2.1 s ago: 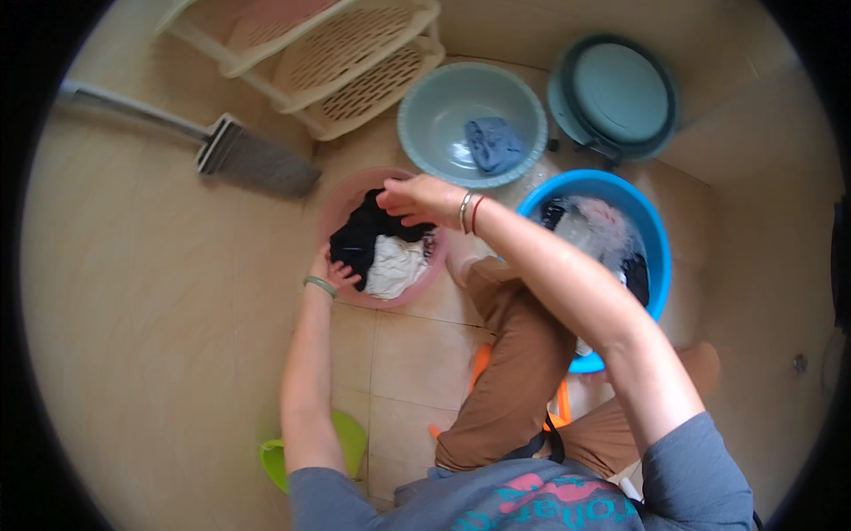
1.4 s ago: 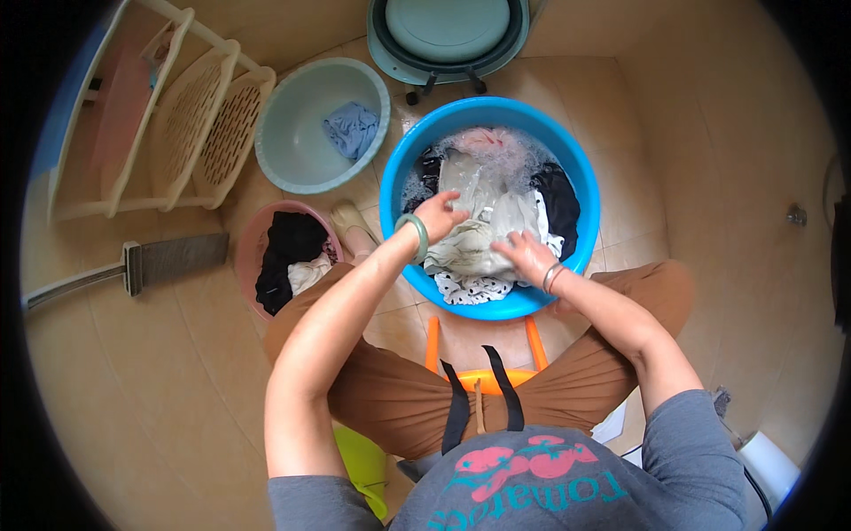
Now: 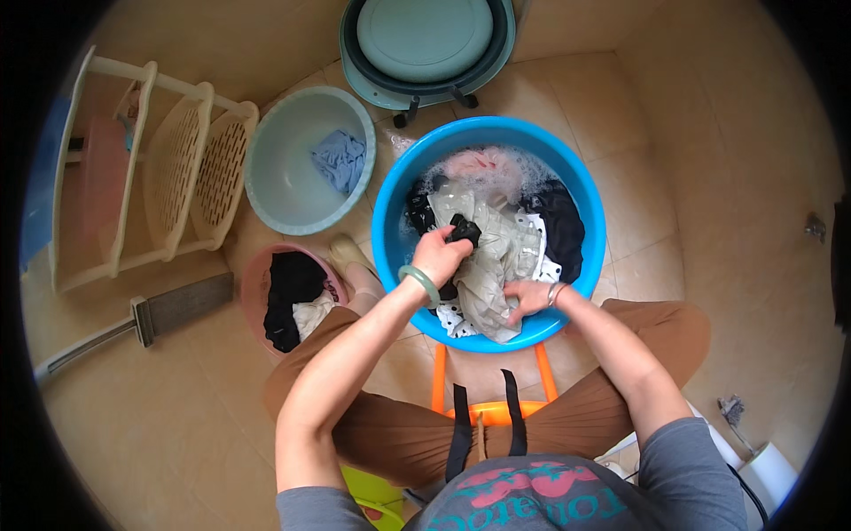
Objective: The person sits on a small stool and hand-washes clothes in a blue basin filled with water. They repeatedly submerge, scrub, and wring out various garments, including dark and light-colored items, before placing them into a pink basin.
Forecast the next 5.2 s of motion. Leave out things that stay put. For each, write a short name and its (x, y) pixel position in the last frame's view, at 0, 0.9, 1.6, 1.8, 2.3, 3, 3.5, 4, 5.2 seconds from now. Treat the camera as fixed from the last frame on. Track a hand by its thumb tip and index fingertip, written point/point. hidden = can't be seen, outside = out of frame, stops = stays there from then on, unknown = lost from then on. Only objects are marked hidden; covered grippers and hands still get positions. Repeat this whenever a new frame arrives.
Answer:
black garment with teal print: (461, 231) (494, 149) (481, 257) (481, 256) (522, 302) (495, 265) (519, 231) (507, 226) (518, 232)
light grey-beige garment: (489, 265) (553, 368) stops
left hand: (468, 244)/(469, 243) (461, 116)/(500, 111) (397, 275)/(402, 258) (395, 259)/(395, 243) (499, 292)/(520, 276) (504, 340)/(497, 318) (472, 271)/(462, 228) (477, 186)/(495, 198) (475, 201)/(478, 219)
right hand: (508, 324)/(501, 297) (540, 201)/(527, 171) (546, 331)/(539, 324) (539, 353)/(532, 340) (536, 261)/(521, 244) (541, 323)/(529, 289) (551, 226)/(547, 199) (467, 267)/(477, 261) (480, 236)/(483, 238)

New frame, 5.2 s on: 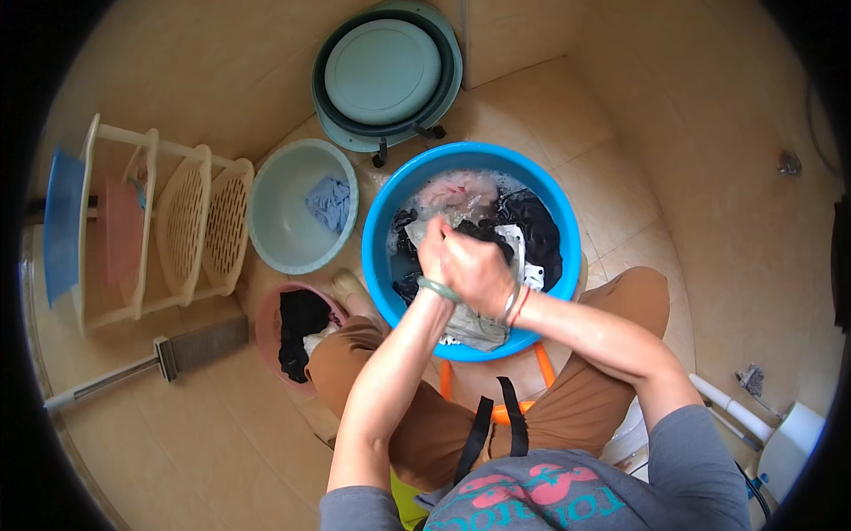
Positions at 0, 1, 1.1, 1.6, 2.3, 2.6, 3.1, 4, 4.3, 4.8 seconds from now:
black garment with teal print: (484, 239) (455, 251) (460, 240) (452, 233) (468, 240) (470, 256) (467, 241) (482, 257) (463, 249) (452, 257)
left hand: (445, 219)/(450, 234) (451, 233)/(447, 221) (444, 233)/(429, 210) (424, 192)/(436, 184) (424, 214)/(437, 227) (456, 226)/(467, 229) (437, 211)/(465, 207) (460, 222)/(470, 239) (415, 235)/(420, 230) (400, 205)/(414, 216)
right hand: (445, 246)/(450, 248) (484, 275)/(482, 231) (499, 234)/(500, 217) (436, 305)/(418, 278) (425, 268)/(430, 263) (464, 210)/(470, 220) (470, 202)/(469, 197) (468, 211)/(477, 220) (471, 213)/(465, 208) (493, 243)/(482, 225)

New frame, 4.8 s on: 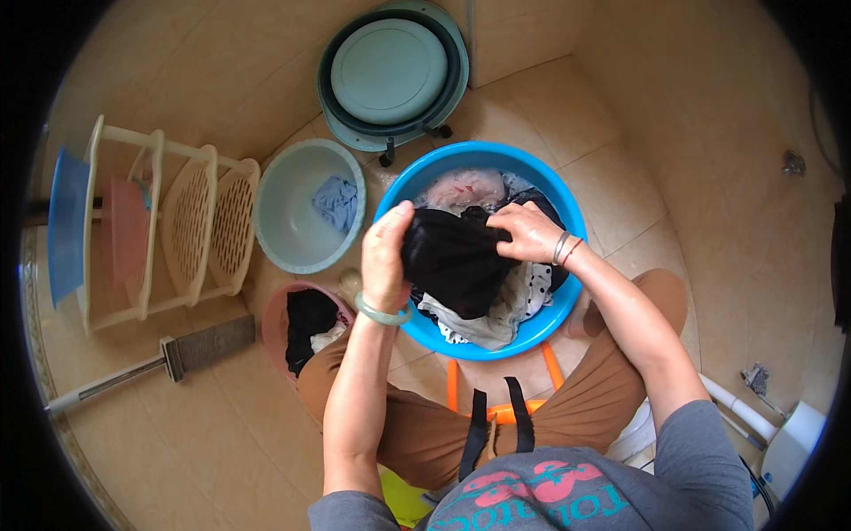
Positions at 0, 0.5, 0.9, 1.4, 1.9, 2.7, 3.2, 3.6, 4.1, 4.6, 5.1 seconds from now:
black garment with teal print: (457, 259) (454, 249) (477, 235) (443, 225) (477, 259) (483, 264) (467, 230) (437, 236) (447, 243) (450, 239) (464, 233)
left hand: (405, 207)/(420, 218) (427, 245)/(443, 230) (431, 272)/(425, 242) (396, 204)/(411, 186) (452, 219)/(466, 220) (456, 221)/(468, 221) (477, 246)/(445, 204) (395, 205)/(399, 209) (419, 230)/(429, 226) (420, 238)/(423, 215) (430, 185)/(440, 205)
right hand: (499, 244)/(487, 226) (482, 255)/(480, 239) (506, 180)/(497, 201) (463, 233)/(447, 194) (462, 197)/(467, 211) (469, 202)/(478, 212) (481, 220)/(469, 205) (489, 253)/(490, 226) (485, 270)/(485, 232) (499, 246)/(493, 216) (424, 305)/(426, 288)

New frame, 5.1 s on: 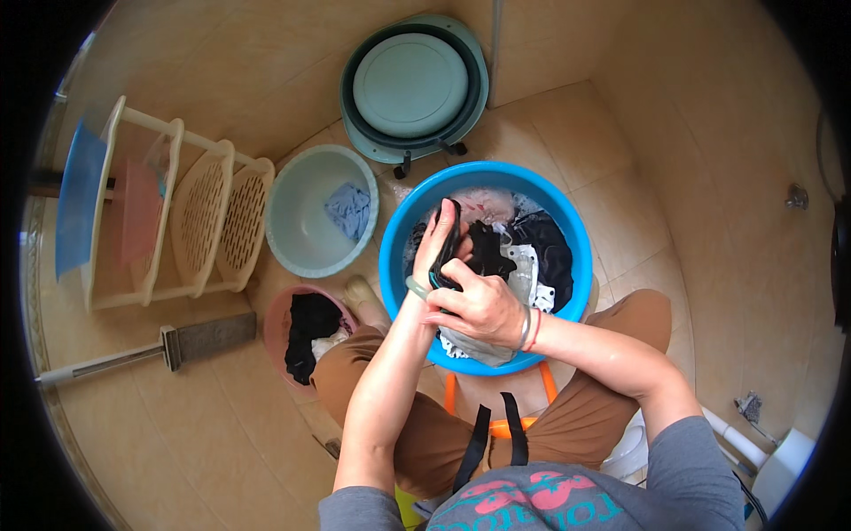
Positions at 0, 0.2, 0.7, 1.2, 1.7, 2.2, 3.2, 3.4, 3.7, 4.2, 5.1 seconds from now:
black garment with teal print: (476, 250) (483, 274) (491, 276) (489, 284) (489, 276) (480, 276) (467, 251) (465, 256) (470, 256) (481, 286) (497, 269)
left hand: (446, 200)/(453, 220) (451, 231)/(463, 231) (462, 238)/(479, 243) (466, 250)/(481, 255) (460, 241)/(476, 242) (468, 277)/(454, 226) (420, 257)/(408, 222) (411, 230)/(421, 208) (426, 212)/(435, 202) (456, 239)/(471, 243) (465, 241)/(481, 243)
right hand: (433, 316)/(437, 300) (467, 227)/(467, 228) (474, 227)/(481, 236) (478, 223)/(485, 234) (494, 213)/(498, 224) (484, 246)/(481, 256) (507, 232)/(504, 198) (473, 268)/(463, 215) (435, 325)/(424, 300) (465, 238)/(473, 245) (494, 209)/(492, 213)

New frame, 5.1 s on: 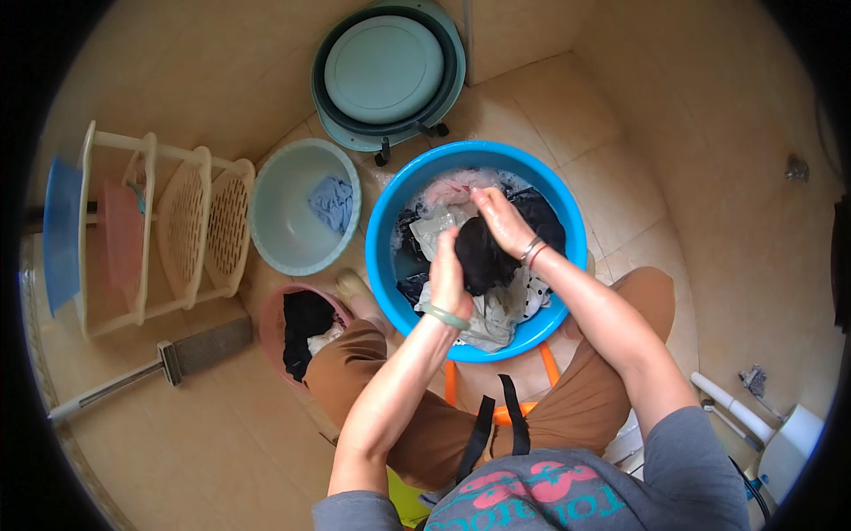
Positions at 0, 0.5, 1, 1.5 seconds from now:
black garment with teal print: (484, 255) (477, 268) (485, 261) (456, 254)
left hand: (448, 229)/(466, 229) (439, 231)/(456, 240) (445, 228)/(463, 240) (411, 232)/(460, 224)
right hand: (476, 193)/(475, 197) (458, 208)/(465, 218) (472, 194)/(481, 204) (475, 223)/(492, 256)

